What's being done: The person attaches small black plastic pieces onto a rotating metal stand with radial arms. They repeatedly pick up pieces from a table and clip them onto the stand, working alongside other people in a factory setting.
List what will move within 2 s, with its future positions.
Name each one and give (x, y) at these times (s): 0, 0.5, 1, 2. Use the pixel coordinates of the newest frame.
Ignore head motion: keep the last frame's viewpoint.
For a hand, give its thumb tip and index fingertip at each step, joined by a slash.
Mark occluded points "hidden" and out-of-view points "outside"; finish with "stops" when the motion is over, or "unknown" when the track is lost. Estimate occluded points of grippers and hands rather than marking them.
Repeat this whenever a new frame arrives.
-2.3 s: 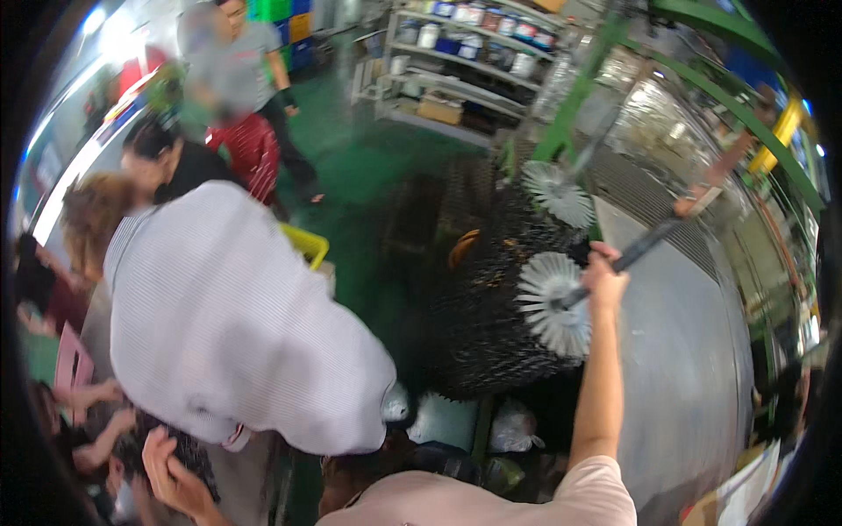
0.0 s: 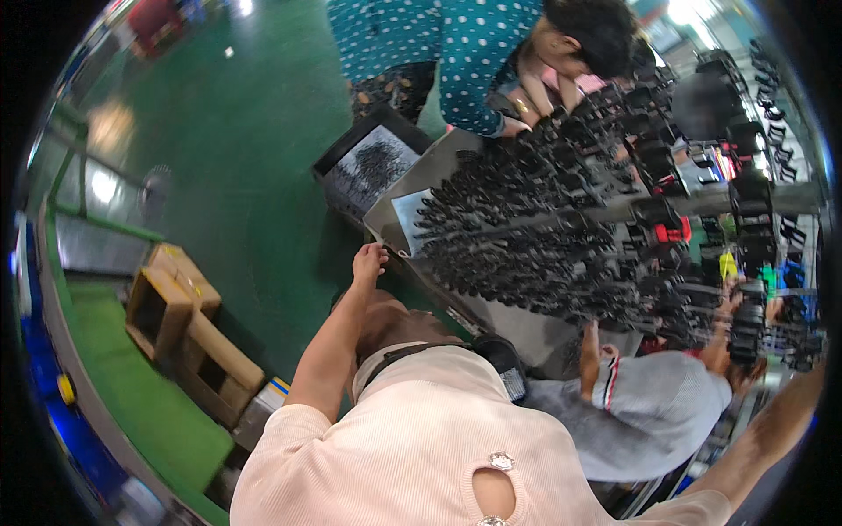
left hand: (376, 245)/(383, 245) (335, 320)/(344, 315) (333, 271)/(341, 260) (689, 183)/(733, 150)

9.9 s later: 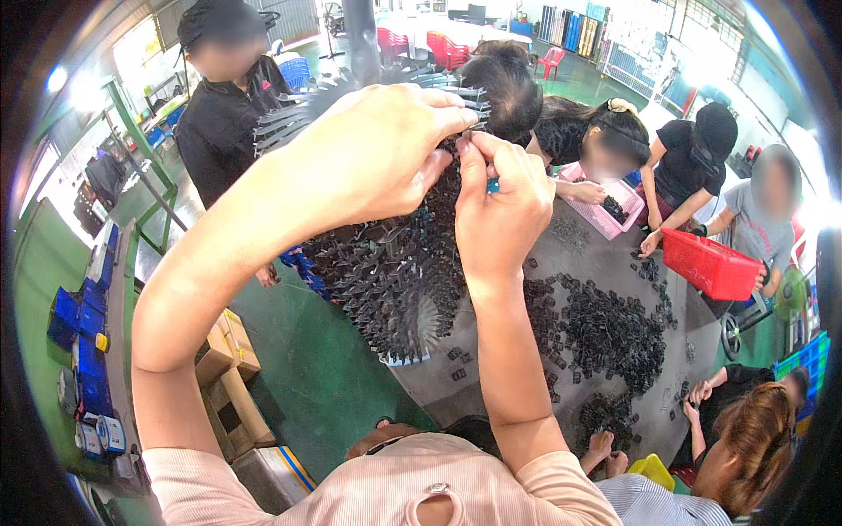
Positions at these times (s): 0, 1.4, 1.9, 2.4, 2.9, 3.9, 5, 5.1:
metal rack with radial arms: (388, 230) (385, 229) (383, 234) (377, 225) (384, 229) (368, 229) (389, 226) (388, 226)
left hand: (431, 158)/(464, 118) (406, 135)/(455, 110) (447, 159)/(464, 105) (406, 122)/(452, 103) (403, 154)/(467, 110) (420, 142)/(436, 108) (423, 151)/(472, 106) (426, 142)/(471, 113)
right hand: (468, 145)/(476, 139) (609, 203)/(613, 201) (463, 142)/(473, 134) (616, 207)/(620, 201) (464, 147)/(475, 142) (449, 144)/(461, 136) (465, 149)/(473, 146) (478, 149)/(484, 148)

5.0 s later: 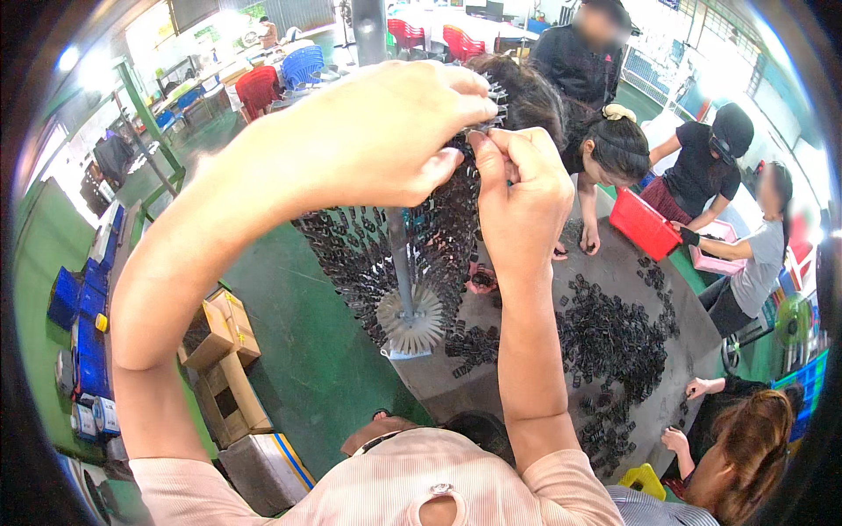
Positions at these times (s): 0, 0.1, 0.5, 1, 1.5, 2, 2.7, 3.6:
left hand: (433, 148)/(485, 105) (436, 139)/(484, 112) (413, 126)/(473, 100) (439, 124)/(483, 102) (437, 141)/(479, 94) (403, 131)/(462, 102) (421, 128)/(474, 101) (420, 123)/(473, 94)
right hand: (476, 148)/(484, 145) (489, 149)/(495, 148) (639, 226)/(650, 218) (515, 141)/(525, 142) (551, 169)/(562, 159) (634, 210)/(643, 209) (575, 165)/(576, 165) (637, 208)/(645, 205)

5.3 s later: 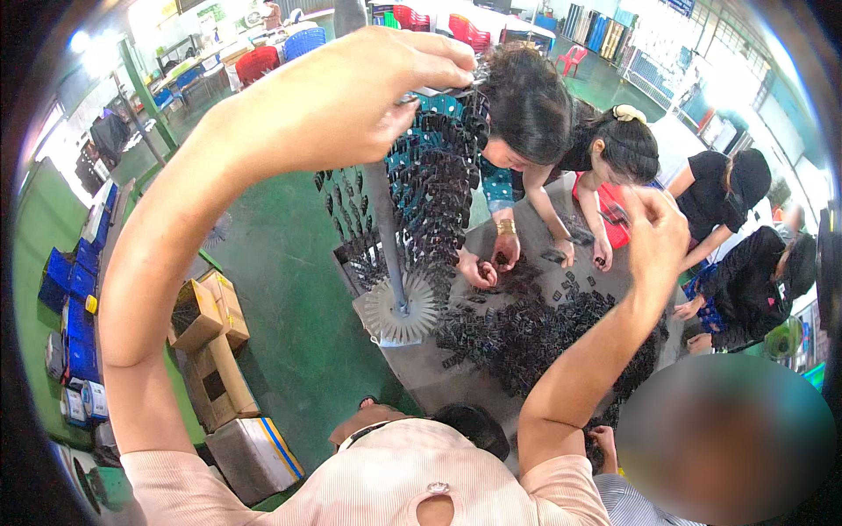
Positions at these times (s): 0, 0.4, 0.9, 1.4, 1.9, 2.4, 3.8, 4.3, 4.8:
left hand: (403, 101)/(464, 77) (421, 104)/(451, 76) (425, 137)/(476, 70) (425, 121)/(465, 79) (421, 105)/(450, 80) (431, 127)/(456, 84) (416, 113)/(459, 72) (408, 103)/(452, 86) (416, 107)/(446, 78)
right hand: (621, 188)/(626, 183) (476, 113)/(485, 109) (568, 167)/(582, 151) (614, 190)/(620, 185) (484, 112)/(495, 113) (513, 143)/(528, 136) (625, 230)/(634, 217) (554, 158)/(557, 157) (479, 125)/(494, 119)

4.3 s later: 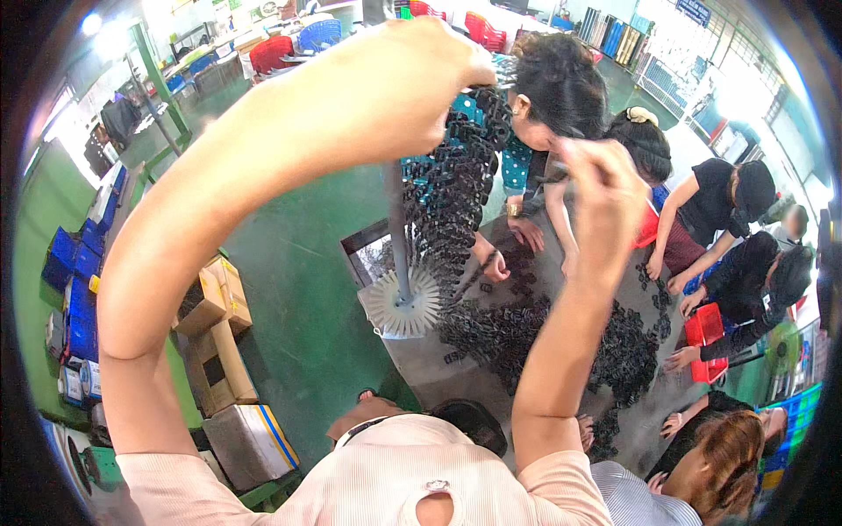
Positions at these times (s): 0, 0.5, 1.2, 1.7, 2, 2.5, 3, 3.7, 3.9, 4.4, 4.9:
metal rack with radial arms: (393, 191) (386, 184) (372, 192) (380, 186) (386, 184) (381, 183) (378, 186) (392, 191) (385, 183) (386, 189) (389, 189)
left hand: (427, 90)/(470, 77) (435, 96)/(465, 70) (425, 102)/(453, 66) (418, 96)/(468, 67) (441, 101)/(467, 68) (421, 102)/(469, 63) (417, 89)/(461, 71) (436, 100)/(479, 84) (426, 106)/(480, 72) (427, 87)/(466, 70) (434, 117)/(475, 73)
right hand: (566, 152)/(569, 151) (494, 116)/(509, 111) (496, 124)/(513, 114) (646, 222)/(657, 215) (494, 116)/(506, 113) (638, 216)/(653, 204) (549, 132)/(553, 127) (585, 159)/(588, 160) (667, 233)/(678, 231) (482, 104)/(488, 108) (615, 185)/(629, 172)

